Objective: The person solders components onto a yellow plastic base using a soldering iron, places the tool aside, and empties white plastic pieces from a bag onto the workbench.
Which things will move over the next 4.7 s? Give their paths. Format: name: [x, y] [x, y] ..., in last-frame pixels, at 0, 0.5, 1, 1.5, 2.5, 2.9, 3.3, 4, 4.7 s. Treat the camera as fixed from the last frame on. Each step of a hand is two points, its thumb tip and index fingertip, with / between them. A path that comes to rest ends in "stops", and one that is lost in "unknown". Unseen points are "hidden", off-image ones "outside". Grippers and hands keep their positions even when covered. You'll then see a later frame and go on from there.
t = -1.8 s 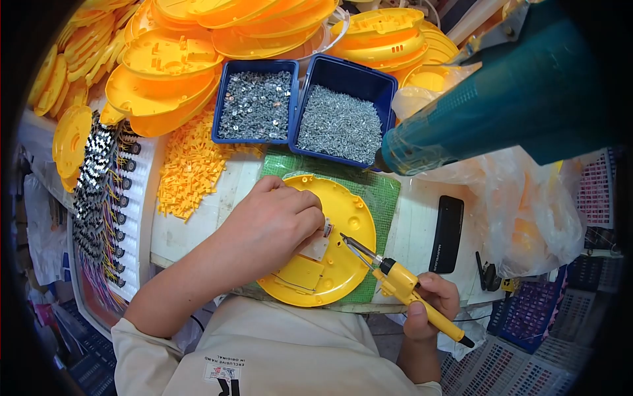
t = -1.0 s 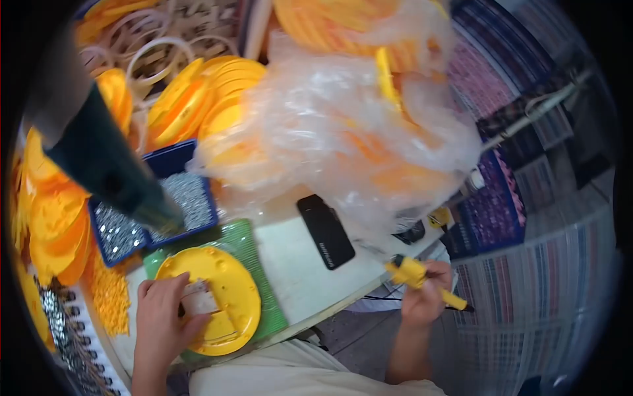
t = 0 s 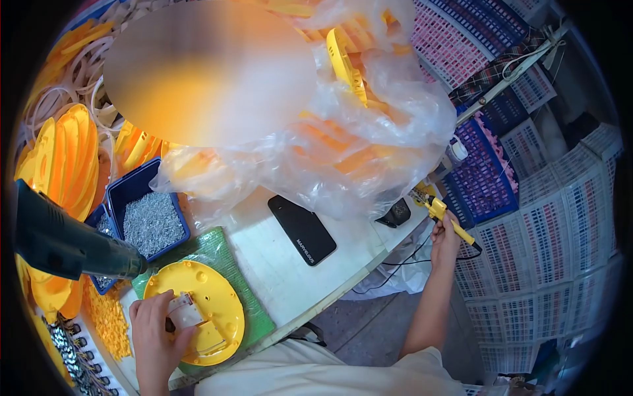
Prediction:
round yellow plastic base: [195, 312] [191, 310] [173, 320] [161, 326] [160, 338] [162, 323] [164, 321] [163, 323] [173, 320]
small yellow plastic switch cap: hidden hidden hidden hidden [105, 352] [160, 341] [163, 342] hidden hidden
left hand: [189, 333]/[168, 296] [187, 331]/[163, 299] [170, 364]/[158, 354] [129, 340]/[123, 338] [109, 361]/[104, 357] [158, 347]/[158, 339] [160, 347]/[162, 341] [161, 351]/[151, 341] [153, 339]/[150, 324]
right hand: [447, 214]/[443, 210] [327, 267]/[326, 266] [195, 337]/[183, 330] [166, 356]/[149, 347] [173, 351]/[152, 343] [176, 349]/[155, 339] [175, 349]/[157, 340] [172, 352]/[149, 328] [165, 341]/[149, 327]

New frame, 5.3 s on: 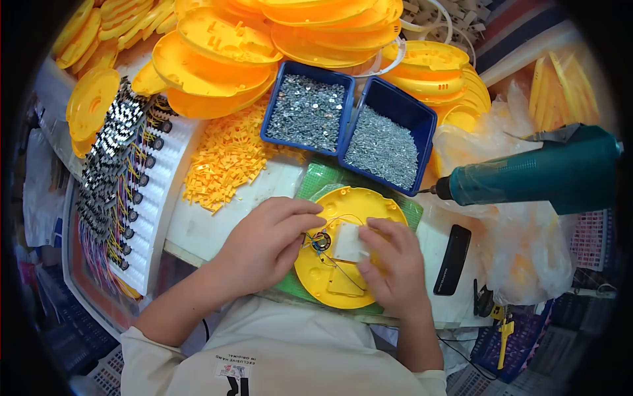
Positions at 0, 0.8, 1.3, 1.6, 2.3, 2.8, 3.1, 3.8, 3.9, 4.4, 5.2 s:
round yellow plastic base: [351, 247] [359, 252] [359, 253] [359, 253] [358, 254] [351, 251] [342, 246] [331, 239] [326, 235] [314, 230] [329, 230]
black smartphone: [452, 259] [452, 259] [452, 259] [452, 259] [452, 259] [457, 260] [464, 281] [466, 292] stops
white woven sack with blue and orange print: [457, 351] [457, 351] [457, 351] [457, 351] [457, 351] [457, 351] [457, 351] [426, 334] [423, 331] [420, 338] [422, 337]
left hand: [298, 240]/[319, 222] [296, 244]/[323, 233] [316, 268]/[324, 232] [315, 265]/[323, 232] [313, 260]/[322, 232] [308, 255]/[317, 230] [300, 247]/[308, 224] [309, 241]/[309, 218] [306, 238]/[304, 214] [302, 237]/[294, 207] [319, 242]/[313, 214]
right hand: [357, 262]/[367, 230] [360, 269]/[373, 239] [456, 239]/[461, 227] [504, 196]/[498, 178] [466, 198]/[467, 191] [446, 278]/[465, 272] [459, 306]/[469, 304] [448, 345]/[447, 346] [448, 338]/[446, 339] [437, 326]/[437, 327] [435, 331]/[436, 331]

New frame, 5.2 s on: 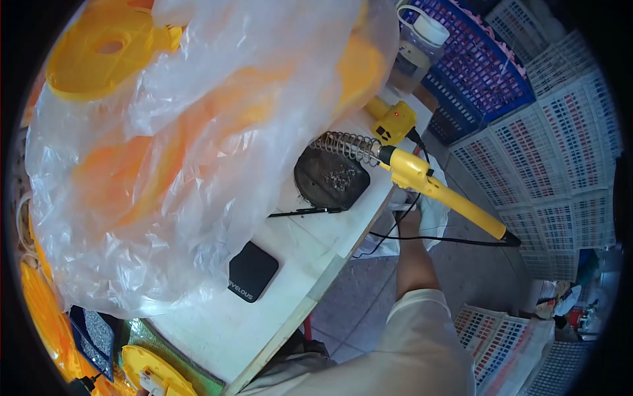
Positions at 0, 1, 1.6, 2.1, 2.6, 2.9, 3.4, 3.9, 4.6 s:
right hand: [400, 198]/[403, 195] [435, 201]/[440, 190] [418, 205]/[427, 194] [464, 249]/[470, 246] [439, 257]/[435, 256] [504, 256]/[496, 261] [567, 224]/[560, 224] [494, 196]/[494, 194] [290, 336]/[296, 338]

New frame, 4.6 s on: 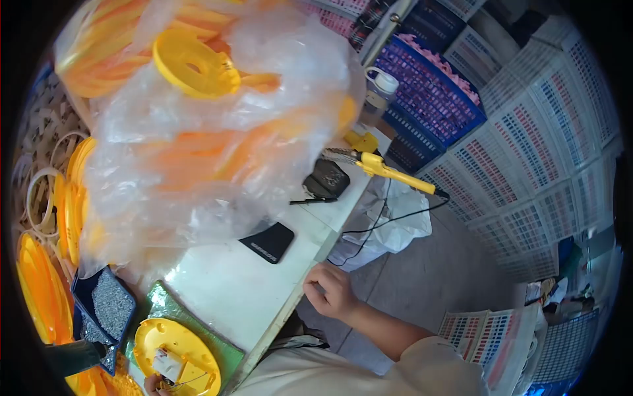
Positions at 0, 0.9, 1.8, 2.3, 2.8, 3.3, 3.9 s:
white woven sack with blue and orange print: [384, 220] [384, 220] [384, 220] [384, 220] [382, 209] [391, 207] [416, 216]
left hand: [158, 386]/[155, 376] [164, 387]/[160, 377] outside [426, 365]/[422, 358] [441, 293]/[440, 280] [415, 215]/[409, 195] [400, 173]/[392, 179]
right hand: [306, 284]/[311, 284] [287, 257]/[295, 268] [326, 299]/[331, 298] [451, 310]/[451, 309] [413, 223]/[417, 225] [428, 240]/[428, 243] [460, 242]/[459, 246]

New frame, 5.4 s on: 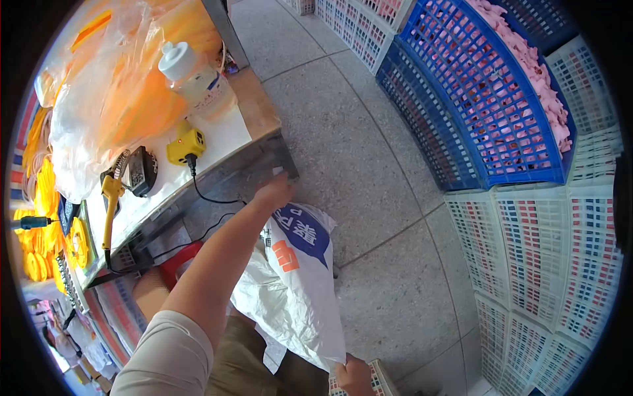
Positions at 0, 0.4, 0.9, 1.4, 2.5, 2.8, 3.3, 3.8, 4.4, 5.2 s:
white woven sack with blue and orange print: [292, 282] [290, 278] [283, 274] [285, 274] [279, 270] [269, 257] [242, 249] stops
black power plug with cord: [191, 161] [191, 161] [191, 161] [191, 161] [191, 161] [191, 161] [191, 161] [191, 161] [190, 161] [242, 202]
thin silver solder wire: hidden [258, 230] [182, 256] hidden [183, 217] [183, 218] [189, 219] [184, 202] hidden hidden
left hand: [292, 188]/[286, 181] [249, 242]/[255, 239] [177, 327]/[179, 326] [181, 294]/[175, 279] [164, 207]/[168, 198] [162, 230]/[164, 225] [175, 266]/[174, 263] [156, 234]/[156, 227] [174, 174]/[179, 151] [169, 188]/[170, 161]
right hand: [334, 361]/[339, 361] [334, 359]/[341, 357] [341, 355]/[345, 353] [342, 349]/[347, 349] [341, 342]/[349, 335] [333, 329]/[345, 313] [310, 308]/[322, 284] [209, 197]/[212, 188] [192, 171]/[204, 176] [236, 211]/[235, 215]

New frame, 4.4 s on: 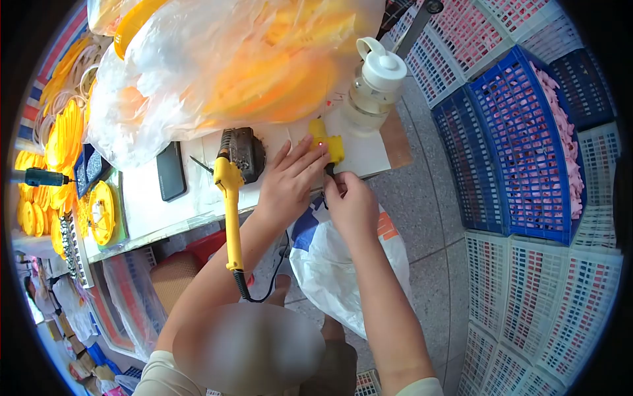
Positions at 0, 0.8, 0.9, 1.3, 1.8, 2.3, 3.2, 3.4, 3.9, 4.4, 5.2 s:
black power plug with cord: [330, 169] [384, 226] [385, 240] [372, 248] [408, 240] [331, 235] [285, 233] [282, 228] [342, 210] [496, 197] [404, 195]
thin silver solder wire: hidden hidden hidden [269, 262] [266, 261] [271, 260] [274, 264] [267, 267] [264, 132] [323, 203] hidden
left hand: [304, 177]/[326, 157] [289, 190]/[309, 162] [279, 212]/[293, 186] [310, 224]/[313, 209] [298, 225]/[303, 213] [315, 237]/[322, 218] [307, 247]/[310, 239] [290, 237]/[291, 225] [339, 219]/[344, 196] [310, 228]/[329, 213] [264, 230]/[281, 218]
right hand: [327, 181]/[335, 188] [368, 231]/[362, 234] [371, 241]/[366, 240] [358, 252]/[355, 246] [388, 239]/[387, 230] [334, 247]/[337, 243] [296, 222]/[293, 216] [340, 223]/[338, 219] [346, 225]/[355, 200] [478, 193]/[473, 182] [401, 208]/[401, 200]

